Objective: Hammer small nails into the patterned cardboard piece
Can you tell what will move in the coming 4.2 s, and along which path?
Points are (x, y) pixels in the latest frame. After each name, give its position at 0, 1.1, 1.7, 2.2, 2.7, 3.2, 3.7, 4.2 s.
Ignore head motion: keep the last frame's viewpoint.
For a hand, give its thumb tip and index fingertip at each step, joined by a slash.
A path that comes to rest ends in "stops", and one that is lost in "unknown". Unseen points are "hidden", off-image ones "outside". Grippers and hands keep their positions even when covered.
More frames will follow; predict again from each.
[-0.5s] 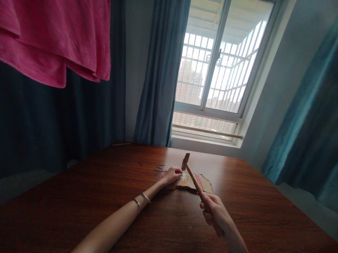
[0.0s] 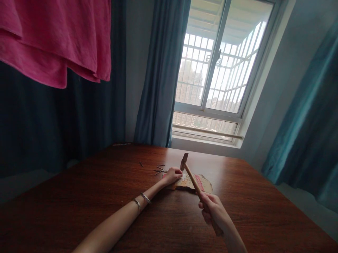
wooden-handled hammer: (195, 185) (214, 183) (223, 191) (224, 192) (223, 193) (226, 196) stops
small dark nail: (141, 164) (141, 164) (141, 164) (141, 164) (141, 164) (141, 164) (142, 164) (167, 154)
left hand: (182, 175)/(182, 176) (182, 175)/(182, 176) (182, 175)/(182, 175) (184, 175)/(182, 174) (175, 160)/(174, 162) (143, 163)/(141, 160) (142, 165)/(141, 161) (168, 153)/(167, 155)
right hand: (200, 191)/(199, 199) (215, 195)/(215, 195) (227, 202)/(227, 197) (229, 204)/(229, 199) (228, 204)/(231, 199) (232, 203)/(232, 201) (233, 204)/(232, 202) (206, 176)/(203, 175)

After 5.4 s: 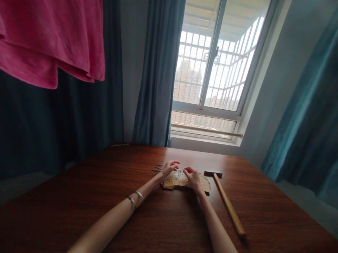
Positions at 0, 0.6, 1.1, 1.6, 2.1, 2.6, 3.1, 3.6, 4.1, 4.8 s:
wooden-handled hammer: (224, 195) (224, 195) (224, 195) (224, 195) (223, 195) (222, 194) (222, 189) (199, 185) (194, 184) (194, 185)
left hand: (178, 165)/(181, 163) (179, 172)/(181, 166) (183, 172)/(183, 171) stops
right hand: (184, 170)/(184, 170) (183, 172)/(182, 172) (183, 173)/(182, 174) (198, 174)/(198, 167) (229, 211)/(233, 208) (227, 209)/(228, 213) (226, 203)/(227, 210) (209, 201)/(203, 202) (203, 199)/(198, 201) (204, 200)/(197, 202)

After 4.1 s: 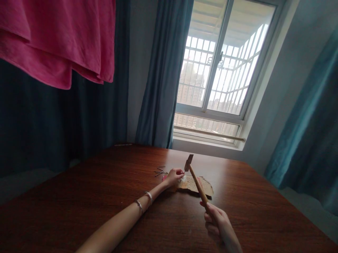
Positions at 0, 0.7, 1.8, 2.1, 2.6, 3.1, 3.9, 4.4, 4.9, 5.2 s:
wooden-handled hammer: (199, 186) (198, 187) (198, 188) (199, 188) (199, 187) (225, 196) (231, 201) (232, 204) stops
right hand: (207, 202)/(201, 205) (207, 203)/(200, 206) (207, 203)/(201, 206) (207, 203)/(201, 206) (207, 204)/(201, 206) (227, 209)/(227, 208) (236, 219)/(238, 216) (238, 222)/(238, 218) (223, 201)/(225, 195) (200, 176)/(198, 175)

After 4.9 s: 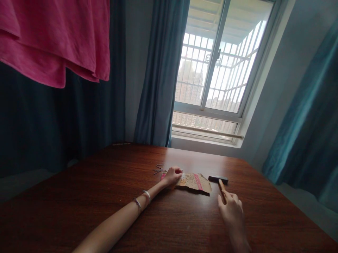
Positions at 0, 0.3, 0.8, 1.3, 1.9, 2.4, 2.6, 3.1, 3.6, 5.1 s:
small dark nail: hidden hidden hidden hidden (160, 168) (163, 163) (170, 158) (187, 167) (189, 169) (183, 172)
left hand: (182, 173)/(182, 174) (184, 174)/(183, 169) (179, 164)/(179, 165) (159, 165)/(157, 166) (159, 168)/(157, 164) (163, 163)/(161, 164) (170, 157)/(170, 158) (187, 166)/(186, 168) (183, 163)/(184, 163) (183, 172)/(182, 172)
right hand: (221, 197)/(223, 191) (198, 173)/(196, 172) (194, 177)/(191, 177) (194, 177)/(191, 177) (194, 177)/(191, 177) (195, 176)/(191, 175) (195, 173)/(191, 171) (190, 170)/(187, 168) (189, 171)/(188, 170) (185, 173)/(183, 173)

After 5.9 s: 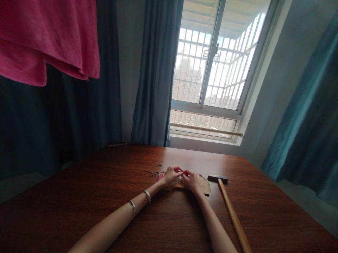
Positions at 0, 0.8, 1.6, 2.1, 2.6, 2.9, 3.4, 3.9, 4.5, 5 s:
wooden-handled hammer: (228, 202) (228, 202) (214, 185) (194, 184) (192, 185) (192, 184) (194, 183) (193, 183) stops
left hand: (183, 173)/(183, 172) (182, 173)/(183, 172) (182, 173)/(182, 173) (182, 173)/(182, 173) (182, 174)/(181, 174) (182, 174)/(181, 174) (182, 175)/(181, 174) (182, 173)/(180, 175) (182, 173)/(179, 177) (181, 173)/(179, 178)
right hand: (183, 174)/(181, 175) (219, 190)/(219, 186) (217, 197)/(214, 203) (196, 197)/(195, 189) stops

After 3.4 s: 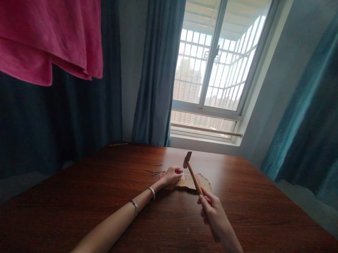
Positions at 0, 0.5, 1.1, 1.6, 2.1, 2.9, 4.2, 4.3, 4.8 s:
wooden-handled hammer: (196, 182) (195, 183) (194, 183) (194, 184) (219, 187) (227, 195) (228, 200) stops
left hand: (183, 175)/(182, 174) (183, 172)/(181, 175) (183, 173)/(180, 176) (183, 173)/(180, 177) (181, 176)/(182, 177) (181, 177)/(181, 178) (160, 165)/(162, 166) stops
right hand: (199, 196)/(198, 188) (198, 195)/(196, 189) (197, 196)/(195, 189) (198, 196)/(197, 189) (223, 199)/(224, 193) (233, 210)/(234, 204) (199, 170)/(198, 169) (198, 170)/(197, 170) (197, 174)/(196, 173)

